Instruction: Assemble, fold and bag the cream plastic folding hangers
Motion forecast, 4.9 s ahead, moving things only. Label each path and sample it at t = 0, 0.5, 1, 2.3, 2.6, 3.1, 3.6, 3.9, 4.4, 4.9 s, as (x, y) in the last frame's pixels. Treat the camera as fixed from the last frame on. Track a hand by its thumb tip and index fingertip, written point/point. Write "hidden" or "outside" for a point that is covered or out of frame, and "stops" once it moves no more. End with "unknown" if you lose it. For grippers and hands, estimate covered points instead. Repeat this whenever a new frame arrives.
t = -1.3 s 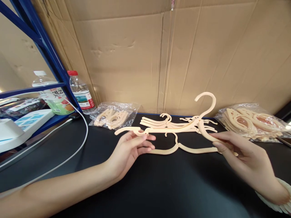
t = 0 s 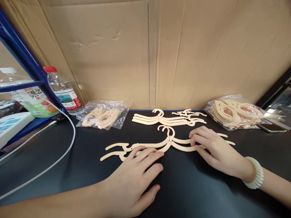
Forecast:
small cream hanger end piece: hidden hidden hidden hidden hidden (193, 111) (198, 110) (189, 104) (146, 146) (145, 147)
left hand: (156, 186)/(163, 174) (155, 187)/(164, 171) (156, 182)/(165, 166) (153, 179)/(165, 170) (153, 178)/(166, 170) (153, 177)/(166, 171) (153, 177)/(167, 169) (155, 168)/(163, 153) (155, 146)/(152, 156) (161, 158)/(154, 160)
right hand: (197, 144)/(195, 149) (193, 143)/(185, 141) (194, 142)/(186, 136) (210, 127)/(201, 127) (215, 127)/(202, 129) (202, 114)/(199, 113) (202, 111)/(204, 111) (203, 105)/(199, 105) (161, 138)/(159, 136) (178, 124)/(177, 124)

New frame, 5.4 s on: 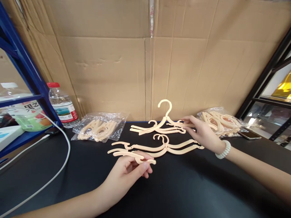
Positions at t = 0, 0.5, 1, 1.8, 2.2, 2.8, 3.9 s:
cream folding hanger: (166, 117) (177, 125) (186, 137) (186, 141) (185, 142) (182, 141) (182, 148)
small cream hanger end piece: (135, 157) (129, 148) (123, 136) (129, 140) (130, 141) (131, 141) (124, 140)
left hand: (153, 164)/(152, 167) (146, 154)/(144, 157) (138, 144)/(134, 148) (139, 151)/(138, 151) (140, 153)/(139, 155) (141, 155)/(138, 155) (140, 148)/(131, 149)
right hand: (184, 126)/(181, 122) (191, 138)/(186, 134) (192, 142)/(188, 139) (193, 145)/(189, 142) (193, 146)/(190, 144) (194, 145)/(190, 142) (194, 152)/(188, 147)

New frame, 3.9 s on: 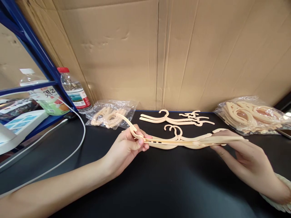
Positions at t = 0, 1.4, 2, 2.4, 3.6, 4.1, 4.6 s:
cream folding hanger: (179, 137) (179, 137) (179, 137) (180, 136) (177, 131) stops
cream folding hanger: (178, 142) (178, 142) (178, 142) (179, 139) (177, 134) stops
cream folding hanger: (202, 143) (193, 116) (178, 141) (181, 141) (179, 137) stops
small cream hanger end piece: (132, 128) (132, 132) (133, 141) (134, 143) (135, 136) stops
left hand: (150, 139)/(140, 139) (158, 150)/(152, 159) (168, 199)/(173, 177) (166, 198)/(175, 177) (162, 180)/(170, 166) (162, 181)/(174, 174) (162, 181)/(173, 173)
right hand: (216, 148)/(208, 142) (213, 141)/(206, 136) (205, 150)/(201, 150) (205, 152)/(204, 153) (207, 140)/(203, 140) (205, 155)/(196, 157) (205, 155)/(196, 156)

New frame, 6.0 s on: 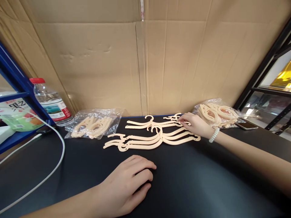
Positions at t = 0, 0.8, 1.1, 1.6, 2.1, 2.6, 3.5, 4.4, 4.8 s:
cream folding hanger: (151, 125) (151, 125) (151, 125) (151, 125) (151, 125) (163, 113) (186, 133) (184, 135) (183, 136)
small cream hanger end piece: (175, 118) (172, 117) (174, 111) (136, 151) (134, 147) (123, 151) (117, 137) (119, 140) (120, 139)
left hand: (146, 182)/(153, 186) (145, 183)/(151, 187) (145, 180)/(153, 183) (148, 157)/(147, 161) (143, 149)/(142, 158) (142, 153)/(137, 157) (131, 144)/(130, 148) (132, 153)/(130, 153) (134, 150)/(128, 151)
right hand: (182, 121)/(179, 123) (171, 117)/(174, 118) (172, 112)/(172, 113) (147, 162)/(150, 158) (166, 125)/(166, 127) (179, 122)/(180, 120) (191, 134)/(189, 132) (189, 137)/(186, 135) (189, 139)/(185, 135)

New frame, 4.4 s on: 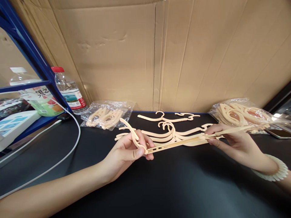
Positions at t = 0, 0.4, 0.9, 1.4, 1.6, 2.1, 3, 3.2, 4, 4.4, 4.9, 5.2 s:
cream folding hanger: (206, 137) (204, 137) (200, 137) (202, 135) (201, 134) (200, 138) (190, 115) (185, 119) (175, 140) stops
small cream hanger end piece: (134, 134) (134, 133) (134, 133) (134, 132) (135, 134) (135, 134) (131, 127) (130, 137) (127, 147) (130, 141) (132, 139) (133, 139)
left hand: (147, 149)/(144, 149) (149, 146)/(141, 147) (150, 144)/(141, 146) (149, 143)/(144, 144) (151, 148)/(144, 147) (151, 151)/(144, 149) (154, 151)/(149, 150) (161, 190)/(168, 189) (160, 188)/(165, 172) (157, 186)/(167, 165) (157, 183)/(167, 160) (156, 182)/(168, 165)
right hand: (209, 139)/(206, 136) (208, 141)/(204, 137) (209, 140)/(205, 138) (210, 138)/(206, 136) (211, 139)/(207, 136) (212, 140)/(207, 137) (208, 137)/(203, 131) (204, 139)/(199, 134) (199, 147)/(196, 149) (200, 145)/(196, 144) stops

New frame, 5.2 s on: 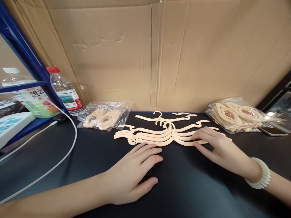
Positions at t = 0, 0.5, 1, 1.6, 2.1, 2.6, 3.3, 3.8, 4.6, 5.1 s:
small cream hanger end piece: (181, 114) (181, 114) (181, 114) (181, 114) (181, 114) (181, 114) (178, 113) (177, 109) (147, 146) (146, 142)
left hand: (154, 180)/(166, 163) (154, 185)/(167, 176) (155, 185)/(166, 176) (155, 185)/(166, 175) (155, 184)/(165, 175) (155, 184)/(166, 175) (154, 183)/(167, 177) (154, 183)/(166, 178) (157, 151)/(156, 156) (156, 146)/(150, 153)
right hand: (196, 143)/(192, 143) (193, 156)/(188, 160) (193, 157)/(188, 159) (193, 156)/(188, 159) (192, 157)/(189, 159) (197, 139)/(195, 142) (178, 113)/(177, 113) (177, 111)/(177, 111) (162, 156)/(168, 154) (175, 120)/(170, 117)

